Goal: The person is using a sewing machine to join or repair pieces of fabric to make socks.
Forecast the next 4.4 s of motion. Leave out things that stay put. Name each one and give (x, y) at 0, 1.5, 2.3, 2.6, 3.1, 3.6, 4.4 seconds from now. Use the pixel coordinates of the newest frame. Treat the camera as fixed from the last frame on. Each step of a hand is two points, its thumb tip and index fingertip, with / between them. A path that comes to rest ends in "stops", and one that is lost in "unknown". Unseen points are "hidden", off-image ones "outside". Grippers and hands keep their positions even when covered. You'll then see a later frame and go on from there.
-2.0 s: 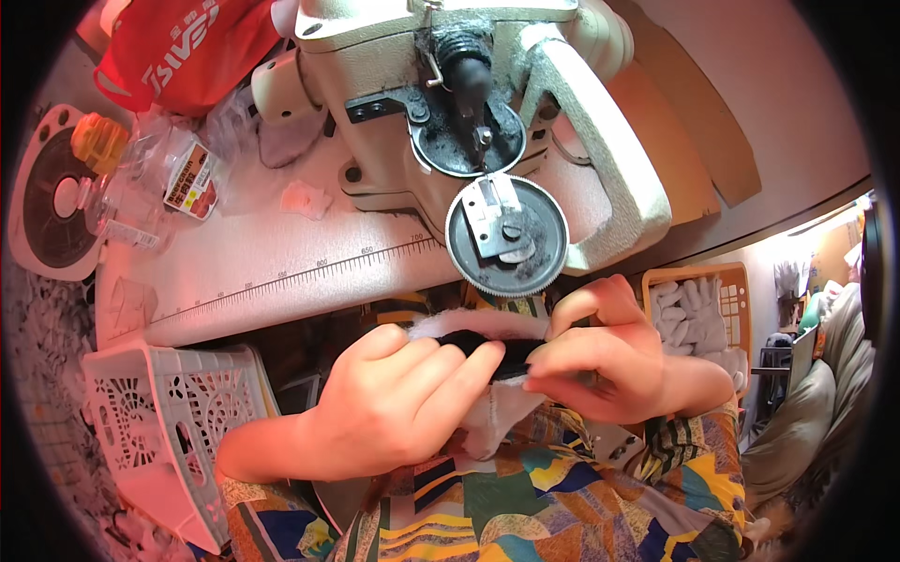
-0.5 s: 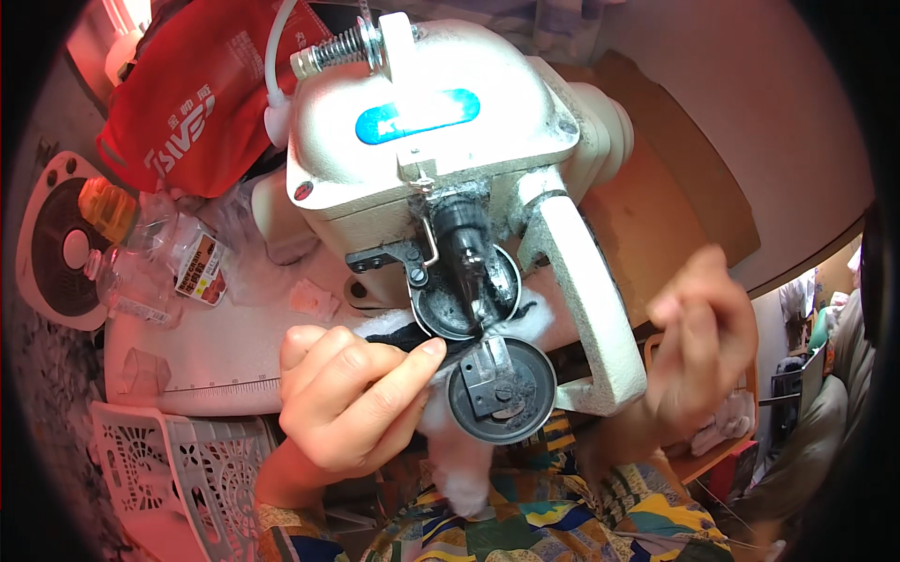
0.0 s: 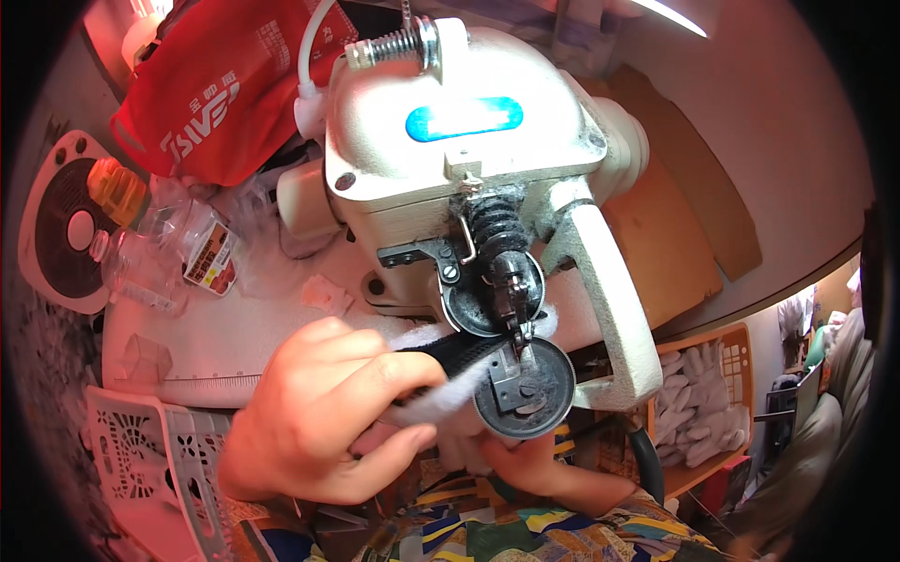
white fleece glove with black cuff: (447, 393) (449, 409) (452, 403) (473, 416) (435, 408) (450, 400) (470, 406)
left hand: (409, 434)/(423, 387) (409, 408)/(419, 383) (417, 364)/(415, 367) (439, 372)/(447, 355) (400, 385)/(384, 379) (408, 383)/(402, 377) (445, 385)/(446, 369)
right hand: (471, 438)/(480, 400) (497, 433)/(509, 388) (494, 434)/(510, 389) (511, 414)/(552, 350) (452, 471)/(460, 395) (467, 450)/(469, 385) (485, 427)/(484, 382)

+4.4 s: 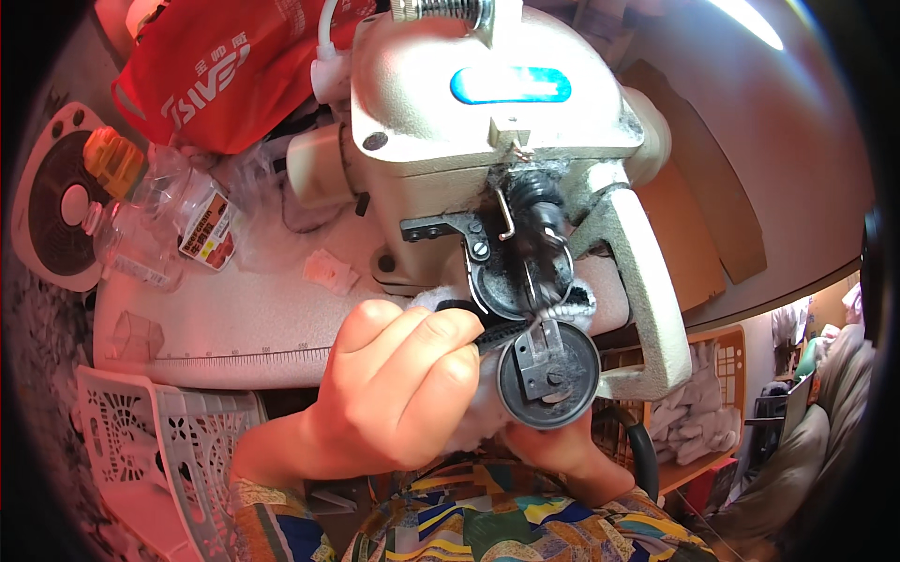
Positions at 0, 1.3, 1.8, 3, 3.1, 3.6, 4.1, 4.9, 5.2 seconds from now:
white fleece glove with black cuff: (481, 391) (468, 396) (458, 390) (452, 393) (452, 391) (453, 371) (479, 379) (465, 390) (479, 402)
left hand: (460, 368)/(465, 351) (410, 397)/(415, 371) (403, 366)/(385, 366) (416, 402)/(410, 375) (402, 384)/(400, 363) (383, 351)/(387, 347) (448, 354)/(455, 353) (463, 357)/(428, 373) (477, 350)/(444, 369)
right hand: (492, 413)/(493, 367) (493, 436)/(466, 396) (495, 438)/(456, 388) (496, 435)/(441, 352) (506, 441)/(442, 352) (506, 423)/(497, 346) (527, 392)/(545, 332) (518, 390)/(534, 322) (519, 394)/(540, 317)

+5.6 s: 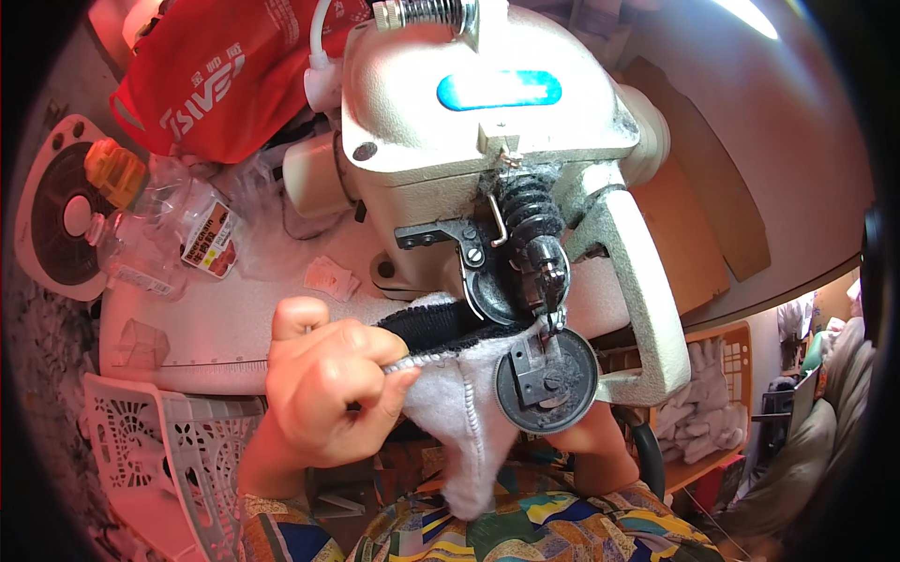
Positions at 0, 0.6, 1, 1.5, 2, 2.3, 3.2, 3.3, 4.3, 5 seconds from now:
white fleece glove with black cuff: (461, 393) (476, 405) (479, 410) (482, 455) (493, 451) (492, 496) (491, 464) (481, 458) (514, 426) (484, 436)
left hand: (414, 362)/(383, 382) (471, 343)/(447, 362) (470, 342)/(446, 368) (469, 417)/(448, 404) (489, 456)/(483, 412) (487, 500)/(491, 457) (451, 460)/(499, 424) (432, 452)/(472, 414) (482, 464)/(477, 434) (474, 455)/(488, 435)
right hand: (508, 415)/(519, 346) (540, 385)/(557, 321) (561, 345)/(567, 288) (510, 427)/(510, 400) (501, 533)/(533, 509) (529, 486)/(527, 478) (519, 455)/(515, 438) (534, 445)/(537, 430) (496, 496)/(504, 472) (536, 433)/(522, 411)

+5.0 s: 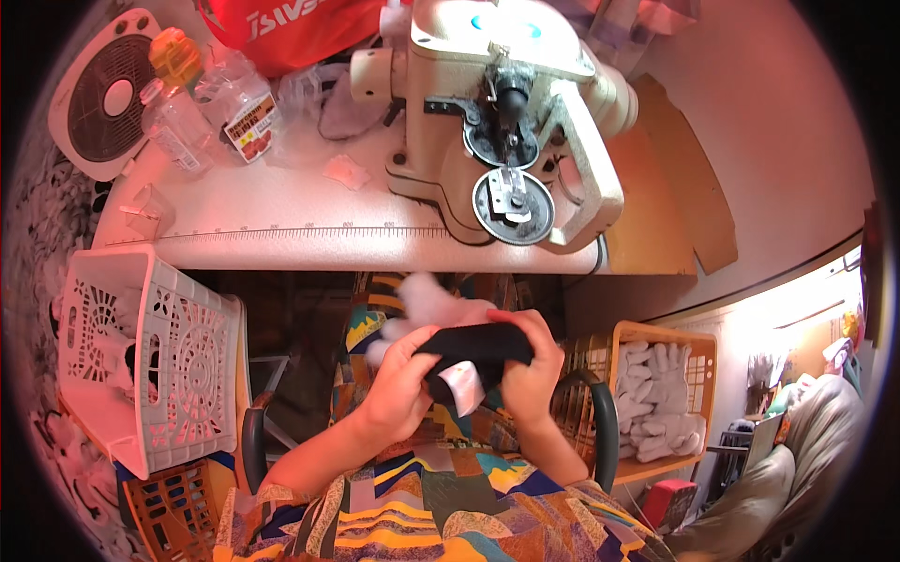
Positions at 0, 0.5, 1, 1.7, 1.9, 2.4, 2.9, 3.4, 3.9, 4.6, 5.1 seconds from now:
white fleece glove with black cuff: (453, 334) (462, 332) (490, 357) (528, 363) (498, 362) (463, 335) (55, 290) (134, 313) hidden hidden hidden
left hand: (441, 347)/(458, 329) (446, 380)/(436, 352) (429, 379)/(422, 371) (491, 421)/(488, 385) (459, 408)/(458, 398) (466, 403)/(467, 386) (34, 315)/(28, 314) (143, 318)/(137, 310) (103, 267)/(102, 273) (253, 343)/(246, 337) (301, 323)/(285, 314)
right hand: (500, 350)/(491, 318) (497, 364)/(485, 352) (468, 433)/(476, 379) (496, 406)/(510, 390) (514, 401)/(530, 397) (491, 366)/(509, 356) (441, 398)/(432, 362) (428, 390)/(421, 366) (487, 400)/(488, 363) (615, 393)/(616, 375) (510, 384)/(496, 360)

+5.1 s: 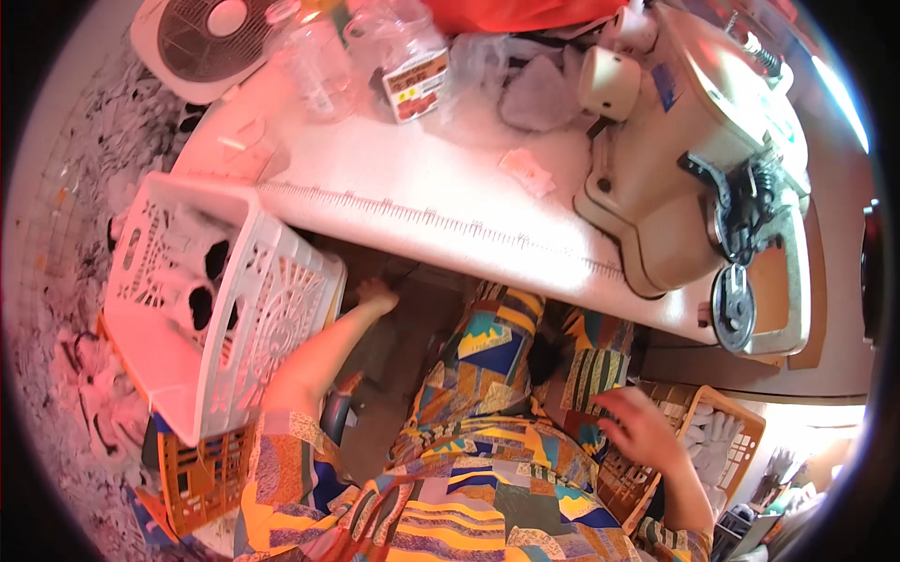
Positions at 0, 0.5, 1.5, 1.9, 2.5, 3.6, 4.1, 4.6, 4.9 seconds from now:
black knit cuff: hidden hidden (597, 368) (578, 434) (540, 426) (633, 404) (598, 394) (595, 383) (608, 383)
white fleece glove with black lining: hidden hidden hidden hidden (677, 454) (748, 295) stops
right hand: (603, 428)/(600, 402) (585, 426)/(593, 404) (600, 368)/(616, 359) (591, 435)/(589, 427) (681, 450)/(692, 447) (783, 316)/(793, 305) (677, 328)/(677, 334) (685, 308)/(692, 312) (682, 307)/(690, 310)

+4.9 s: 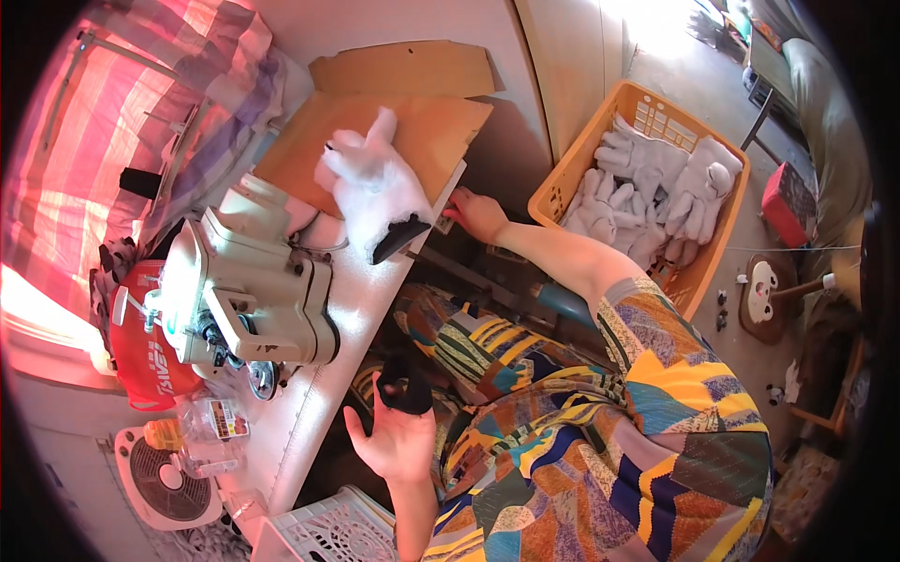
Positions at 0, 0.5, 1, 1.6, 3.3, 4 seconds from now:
black knit cuff: (404, 385) (406, 373) (400, 362) (412, 365) (412, 347) (489, 214)
white fleece glove with black lining: (375, 191) (375, 191) (375, 191) (375, 191) (375, 191) (401, 161)
left hand: (343, 404)/(373, 373) (359, 385)/(379, 351) (369, 373)/(357, 342) (364, 369)/(371, 341) (359, 350)/(359, 325) (364, 209)/(339, 189)
right hand: (447, 214)/(455, 202) (449, 213)/(457, 199) (431, 370)/(417, 350) (445, 391)/(454, 373) (433, 355)/(427, 345) (427, 286)/(343, 179)

